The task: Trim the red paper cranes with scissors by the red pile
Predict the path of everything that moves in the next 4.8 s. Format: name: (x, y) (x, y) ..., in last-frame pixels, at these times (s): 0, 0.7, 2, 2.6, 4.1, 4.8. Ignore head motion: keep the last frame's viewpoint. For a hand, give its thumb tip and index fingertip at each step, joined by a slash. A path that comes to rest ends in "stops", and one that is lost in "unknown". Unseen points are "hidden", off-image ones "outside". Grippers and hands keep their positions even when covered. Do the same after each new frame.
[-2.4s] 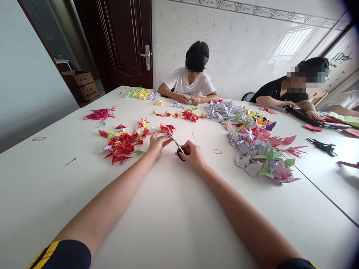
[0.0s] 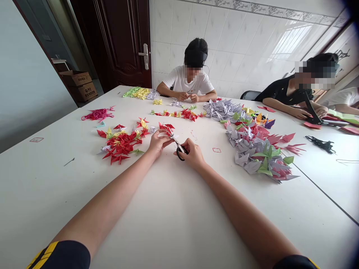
small pale lavender paper crane: (174, 137) (174, 138) (162, 131) stops
left hand: (172, 138)/(166, 131) (172, 138)/(167, 131) (164, 132)/(157, 130) (162, 133)/(155, 129) (163, 132)/(160, 131) (162, 130)/(160, 129)
right hand: (176, 153)/(184, 149) (176, 152)/(184, 149) (180, 152)/(182, 150) (181, 154)/(182, 151) (182, 153)/(182, 151) (183, 151)/(184, 149)

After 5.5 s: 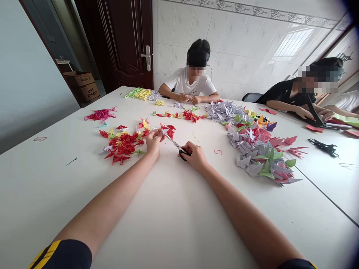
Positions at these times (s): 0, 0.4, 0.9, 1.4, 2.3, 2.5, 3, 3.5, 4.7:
black-handled scissors: (179, 148) (179, 148) (180, 148) (179, 148) (180, 147) (181, 147) (182, 146) (180, 148) (192, 129)
right hand: (183, 155)/(184, 152) (183, 155)/(184, 152) (183, 155)/(183, 152) (183, 154)/(183, 151) (184, 154)/(184, 151) (185, 153)/(184, 150) (183, 152)/(186, 150) (181, 154)/(183, 152) (187, 128)/(194, 130)

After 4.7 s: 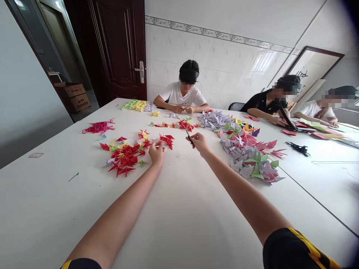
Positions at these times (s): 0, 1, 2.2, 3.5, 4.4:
black-handled scissors: (190, 139) (182, 157) (184, 156) (187, 154) (184, 157)
small pale lavender paper crane: (158, 143) (154, 143) (162, 142) (171, 146) (167, 147)
left hand: (161, 144)/(162, 143) (162, 152)/(158, 142) (163, 143)/(165, 141) (173, 147)/(167, 145) (170, 148)/(169, 147)
right hand: (185, 138)/(192, 139) (183, 163)/(185, 161) (185, 159)/(187, 158) (188, 158)/(187, 153) (185, 161)/(185, 156)

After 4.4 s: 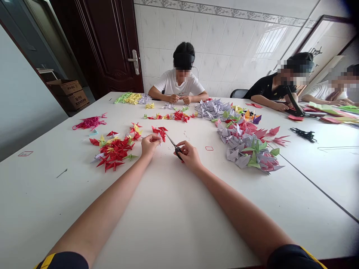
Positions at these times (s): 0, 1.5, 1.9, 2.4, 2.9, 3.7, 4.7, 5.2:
left hand: (162, 140)/(161, 139) (156, 137)/(153, 131) (157, 136)/(154, 132) (158, 138)/(156, 134) (157, 137)/(155, 134) (160, 140)/(157, 135) (163, 139)/(160, 134) (164, 140)/(161, 134)

